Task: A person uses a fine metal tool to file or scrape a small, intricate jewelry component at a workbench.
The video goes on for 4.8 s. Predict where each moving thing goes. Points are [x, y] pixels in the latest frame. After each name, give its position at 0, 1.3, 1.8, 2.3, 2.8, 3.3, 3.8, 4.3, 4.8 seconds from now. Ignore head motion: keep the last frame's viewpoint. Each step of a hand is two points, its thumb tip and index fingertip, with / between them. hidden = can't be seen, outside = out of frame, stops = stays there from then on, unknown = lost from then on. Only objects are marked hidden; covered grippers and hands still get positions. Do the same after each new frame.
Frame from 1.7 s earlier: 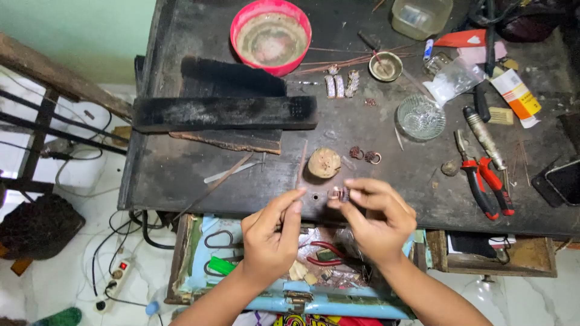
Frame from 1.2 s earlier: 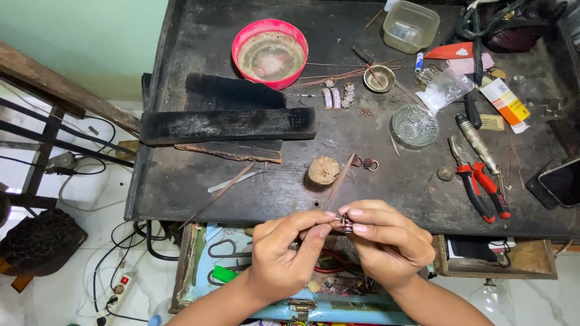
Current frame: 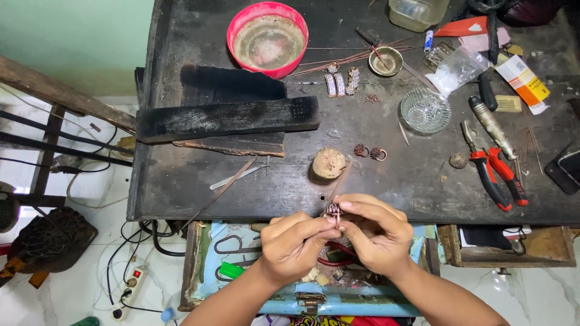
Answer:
ornate copper ring: [333, 213] [342, 219] [327, 227] [326, 226] [340, 176] [337, 176] [338, 174] [347, 178] [345, 178]
small needle file with thin red handle: [333, 193] [332, 195] [335, 187] [335, 185] [318, 198] [323, 198] [327, 192] [314, 199] [317, 199]
left hand: [336, 229]/[332, 222] [327, 220]/[331, 212] [323, 214]/[332, 210] [323, 213]/[331, 209] [316, 227]/[310, 207] [319, 227]/[316, 209] [319, 214]/[321, 199] [315, 226]/[310, 207] [317, 226]/[312, 209]
right hand: [339, 221]/[344, 205] [338, 227]/[351, 223] [329, 242]/[335, 235] [323, 237]/[338, 231] [346, 185]/[347, 180] [340, 185]/[353, 176] [337, 186]/[347, 175] [348, 187]/[355, 174] [344, 185]/[353, 178]

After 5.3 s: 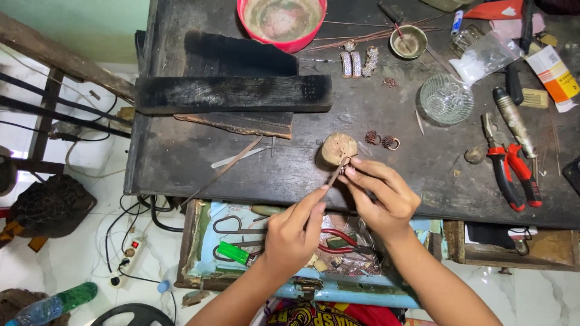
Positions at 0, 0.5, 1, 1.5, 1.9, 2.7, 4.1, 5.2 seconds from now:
ornate copper ring: [345, 166] [345, 166] [344, 164] [344, 166] [344, 165] [358, 170] [365, 169] [356, 165]
small needle file with thin red handle: [331, 181] [332, 171] [327, 178] [336, 162] [336, 163] [294, 136] [299, 138] [298, 138]
left hand: [321, 206]/[323, 189] [321, 197]/[329, 186] [318, 197]/[326, 189] [326, 181]/[338, 173] [324, 187]/[335, 177] [290, 165]/[294, 149] [296, 165]/[300, 148] [296, 163]/[299, 147]
right hand: [344, 175]/[350, 171] [350, 167]/[347, 174] [348, 165]/[347, 173] [351, 166]/[346, 174] [355, 168]/[347, 172] [360, 185]/[383, 170] [351, 179]/[378, 157] [330, 191]/[381, 131]

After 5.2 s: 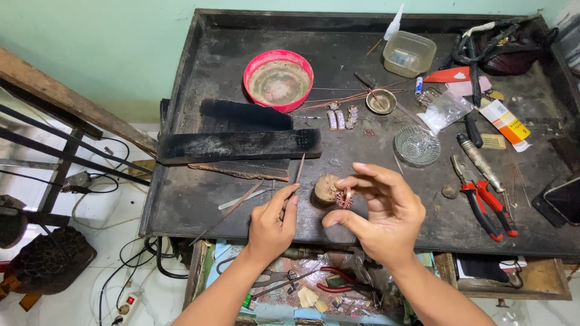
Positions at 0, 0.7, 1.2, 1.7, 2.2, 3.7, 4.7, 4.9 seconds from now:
ornate copper ring: [343, 197] [344, 187] [342, 189] [347, 190] [348, 186] [338, 193] [396, 107] [402, 97]
small needle file with thin red handle: [296, 179] [296, 179] [296, 180] [297, 178] [297, 179] [299, 182] [289, 137] [310, 139]
left hand: [295, 201]/[297, 187] [292, 199]/[298, 188] [294, 198]/[300, 187] [293, 199]/[299, 189] [295, 200]/[301, 189] [296, 201]/[302, 190] [283, 138]/[281, 137] [298, 144]/[296, 146]
right hand: [324, 220]/[360, 170] [334, 201]/[351, 166] [332, 201]/[357, 156] [340, 201]/[357, 162] [347, 196]/[352, 167] [334, 202]/[350, 173] [383, 116]/[400, 97] [389, 105]/[407, 84]

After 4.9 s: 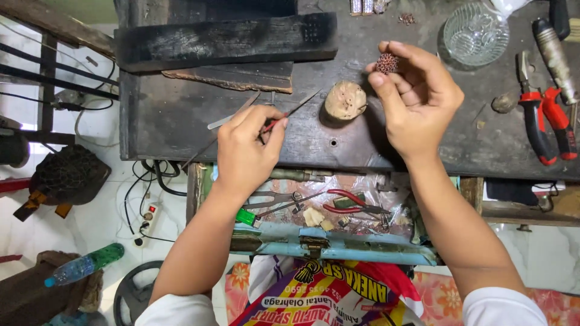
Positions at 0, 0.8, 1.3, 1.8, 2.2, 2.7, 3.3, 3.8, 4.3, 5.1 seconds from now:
ornate copper ring: [387, 63] [345, 150] [342, 155] [341, 151] [329, 158] [333, 161] stops
small needle file with thin red handle: [290, 112] [283, 170] [283, 170] hidden hidden hidden hidden hidden hidden hidden
long file with red handle: [290, 204] [297, 225] [300, 236] [303, 164] [267, 155] [256, 145] [270, 147] [274, 148] [275, 151] [275, 157]
left hand: [282, 119]/[280, 122] [294, 249]/[299, 251] [314, 238]/[316, 241] [303, 137]/[306, 109] [310, 151]/[319, 145] [310, 158]/[306, 153] [315, 157]/[314, 154] [315, 159]/[317, 157] [316, 159]/[317, 157] [318, 162]/[316, 164]
right hand: [374, 72]/[392, 48] [335, 160]/[350, 140] [335, 164]/[344, 147] [336, 160]/[350, 138] [326, 167]/[335, 156] [329, 170]/[345, 162] [326, 168]/[335, 159] [326, 169]/[334, 161] [326, 169]/[334, 163] [327, 170]/[335, 166]

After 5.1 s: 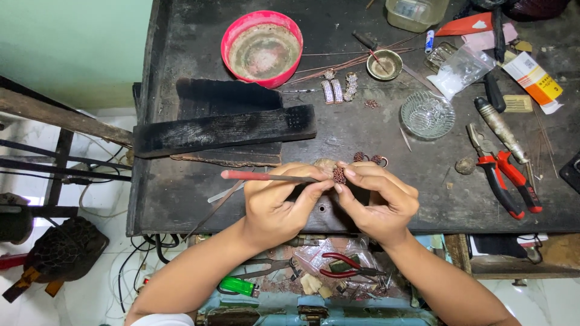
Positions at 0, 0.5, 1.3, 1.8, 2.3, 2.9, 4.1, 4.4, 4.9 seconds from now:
long file with red handle: [275, 177] [277, 189] [273, 185] [257, 159] [267, 163] [272, 163] [273, 174] [275, 174] [266, 153]
left hand: [325, 178]/[324, 180] [326, 182]/[323, 184] [327, 181]/[320, 184] [316, 169]/[312, 167] [324, 172]/[320, 171] [325, 172]/[322, 174] [323, 174]/[322, 176] [321, 175]/[321, 173] [319, 166]/[319, 163]
right hand: [336, 182]/[345, 177] [336, 184]/[345, 179] [335, 184]/[346, 178] [337, 179]/[352, 168] [335, 180]/[346, 171] stops

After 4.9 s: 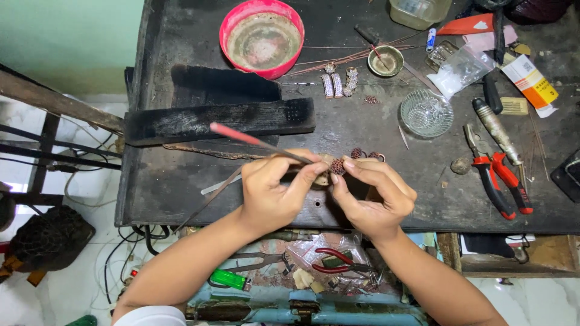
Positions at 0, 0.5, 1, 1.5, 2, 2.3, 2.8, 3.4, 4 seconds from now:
long file with red handle: [266, 145] [265, 130] [260, 124] [265, 119] [273, 125] [272, 133] [268, 134] stops
left hand: [319, 160]/[319, 158] [316, 155]/[316, 150] [311, 152]/[312, 147] [314, 154]/[315, 147] [319, 155]/[319, 153] stops

